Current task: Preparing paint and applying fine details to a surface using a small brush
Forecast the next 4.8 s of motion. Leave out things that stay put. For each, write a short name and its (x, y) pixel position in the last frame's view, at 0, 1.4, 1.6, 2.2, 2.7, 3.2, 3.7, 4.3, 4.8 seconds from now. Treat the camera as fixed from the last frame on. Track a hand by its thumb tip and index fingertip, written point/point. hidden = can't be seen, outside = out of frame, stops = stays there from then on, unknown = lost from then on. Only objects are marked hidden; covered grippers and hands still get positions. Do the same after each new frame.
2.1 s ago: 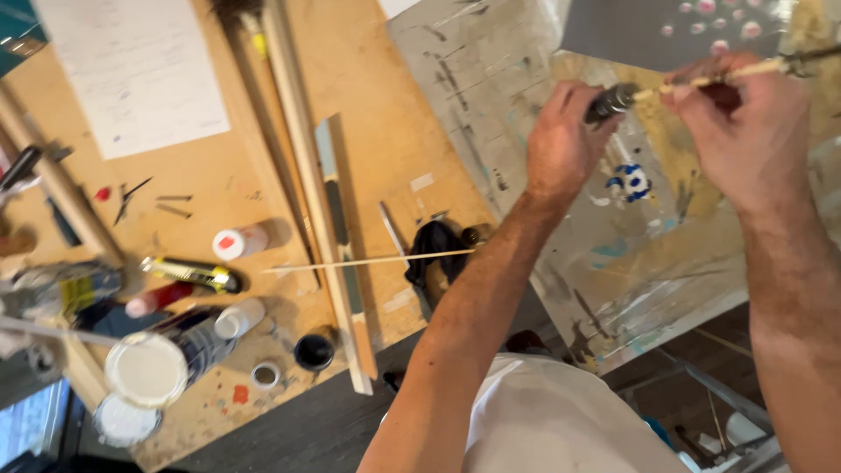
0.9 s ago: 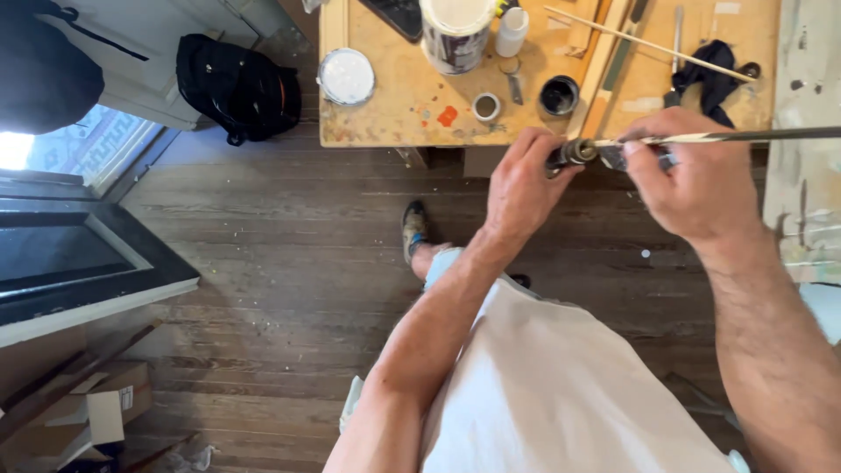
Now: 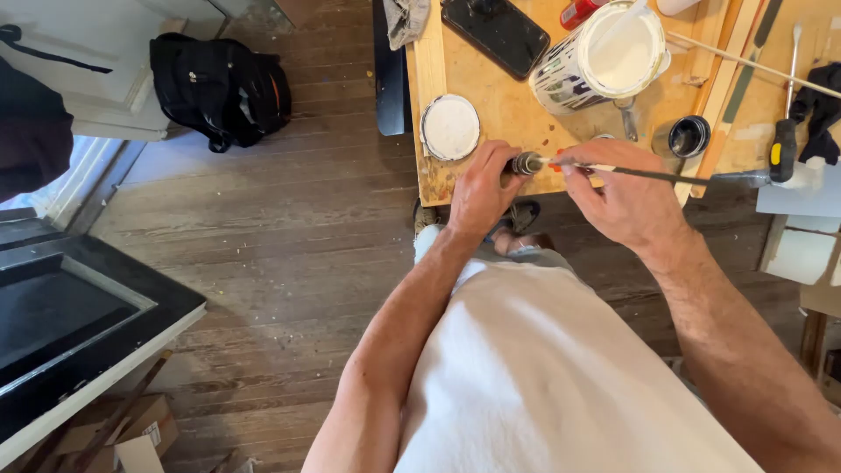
paint-stained wooden stir stick: (618, 171) (604, 181) (611, 176) (614, 179) (615, 176) (611, 171) (610, 172) (613, 175) (615, 168)

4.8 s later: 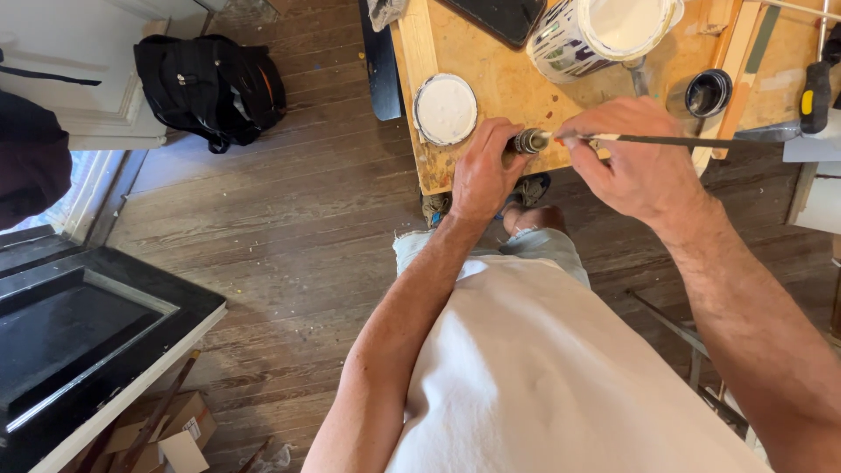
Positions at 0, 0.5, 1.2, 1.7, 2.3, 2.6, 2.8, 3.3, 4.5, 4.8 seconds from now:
paint-stained wooden stir stick: (631, 138) (628, 147) (619, 152) (615, 153) (626, 152) (622, 151) (618, 155) (627, 146) (579, 174) (612, 161)
right hand: (566, 140)/(562, 142) (572, 145)/(563, 141) (565, 142)/(562, 143) (573, 143)/(570, 145) (574, 147)/(572, 149) (570, 149)/(569, 146) (566, 149)/(565, 151) (567, 146)/(565, 144) (555, 154)/(550, 153) (574, 149)/(569, 143)

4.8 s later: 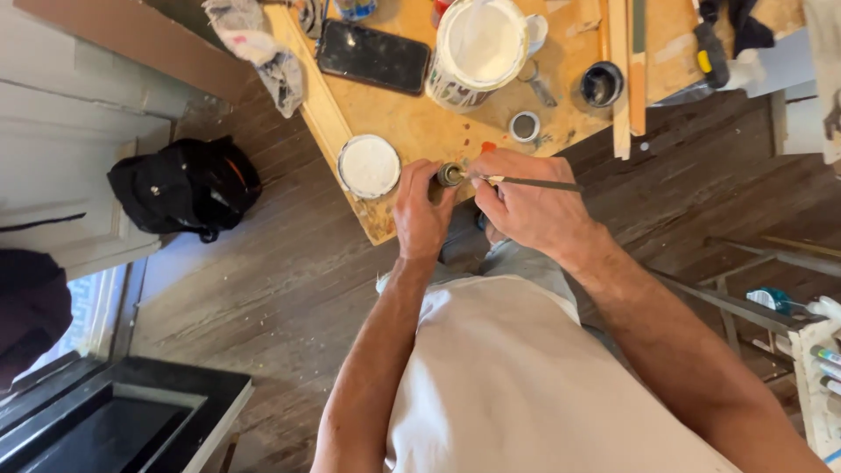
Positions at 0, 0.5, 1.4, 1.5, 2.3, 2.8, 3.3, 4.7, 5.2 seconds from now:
paint-stained wooden stir stick: (513, 181) (525, 169) (573, 140) (575, 140) (570, 150) (565, 154) (575, 154) (513, 182) (529, 175)
right hand: (476, 180)/(470, 176) (473, 175)/(475, 179) (538, 147)/(529, 147) (560, 140)/(551, 142) (543, 154)/(537, 153) (532, 152)/(532, 159) (529, 146)/(538, 162) (474, 180)/(478, 185) (476, 173)/(477, 176)

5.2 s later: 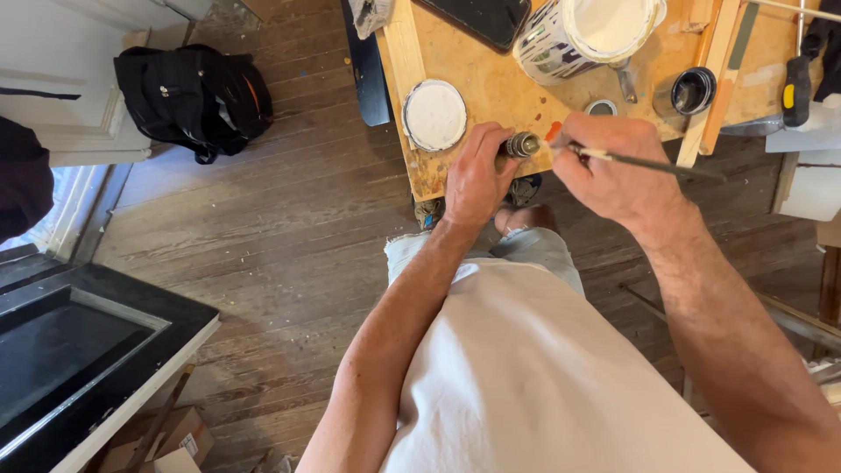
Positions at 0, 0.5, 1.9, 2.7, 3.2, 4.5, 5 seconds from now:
small dark paint jar: (518, 146) (518, 145) (518, 144) (562, 125) (566, 129) (736, 167) (801, 175)
paint-stained wooden stir stick: (620, 159) (621, 155) (625, 151) (609, 43) (610, 50) (833, 67) outside
left hand: (522, 155)/(511, 133) (522, 155)/(511, 132) (519, 156)/(510, 133) (572, 148)/(562, 107) (582, 146)/(565, 106) (740, 181)/(744, 143) (805, 193)/(807, 154)
right hand: (562, 145)/(561, 148) (562, 145)/(560, 148) (564, 151)/(557, 143) (565, 163)/(564, 97) (582, 181)/(615, 110) outside outside

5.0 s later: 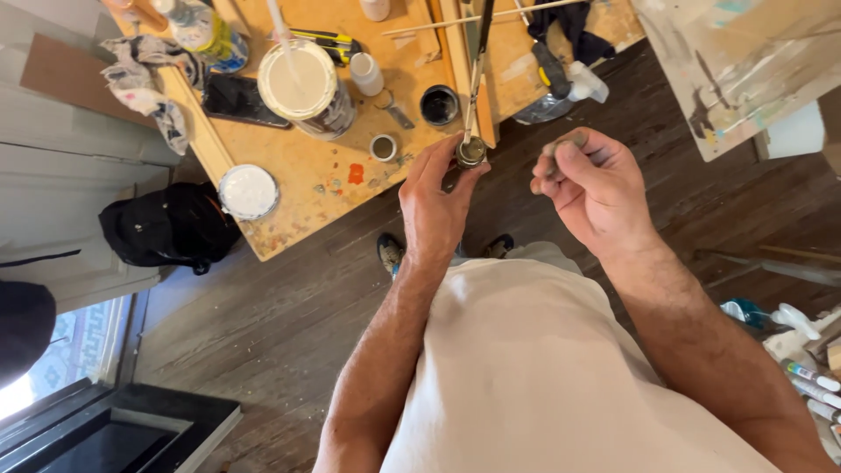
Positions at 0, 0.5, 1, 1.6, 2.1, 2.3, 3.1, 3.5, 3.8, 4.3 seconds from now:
small dark paint jar: (470, 152) (461, 156) (416, 164) (340, 184) (361, 168) (406, 147) (634, 18) (636, 12) (630, 19) (625, 32)
paint-stained wooden stir stick: (480, 59) (467, 62) (415, 73) (326, 102) (350, 83) (372, 51) (546, 20) (553, 8) (550, 14) (550, 22)
left hand: (487, 164)/(460, 135) (480, 167)/(451, 140) (436, 175)/(406, 148) (361, 191)/(328, 169) (381, 177)/(352, 153) (426, 153)/(403, 124) (660, 18)/outside (661, 11)/outside (655, 18)/outside (646, 29)/outside
right hand: (567, 146)/(548, 143) (568, 120)/(555, 140) (505, 136)/(512, 143) (442, 127)/(408, 148) (521, 86)/(462, 101) (603, 54)/(596, 37) outside outside outside outside

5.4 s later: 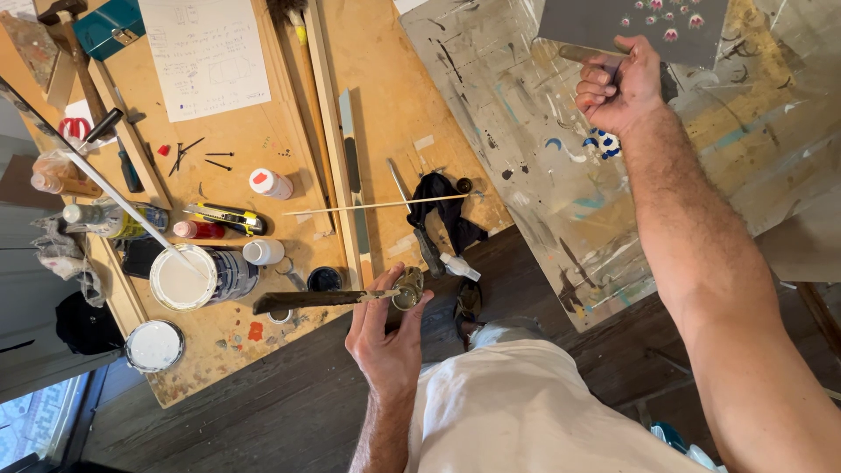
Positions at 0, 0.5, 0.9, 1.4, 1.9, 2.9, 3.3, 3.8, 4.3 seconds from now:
small dark paint jar: (402, 301) (399, 305) (390, 298) (271, 353) (186, 376) (205, 356) stops
paint-stained wooden stir stick: (328, 298) (325, 303) (400, 241) (259, 371) (171, 401) (194, 380) (196, 371) stops
left hand: (428, 291)/(399, 273) (425, 294)/(395, 276) (407, 301)/(378, 282) (282, 355)/(255, 338) (200, 382)/(171, 365) (213, 363)/(191, 346) stops
right hand: (618, 43)/(601, 64) (616, 44)/(601, 64) (490, 172)/(481, 148) (220, 387)/(216, 379) (153, 398)/(151, 397) (169, 380)/(177, 370) (169, 374)/(181, 364) stops

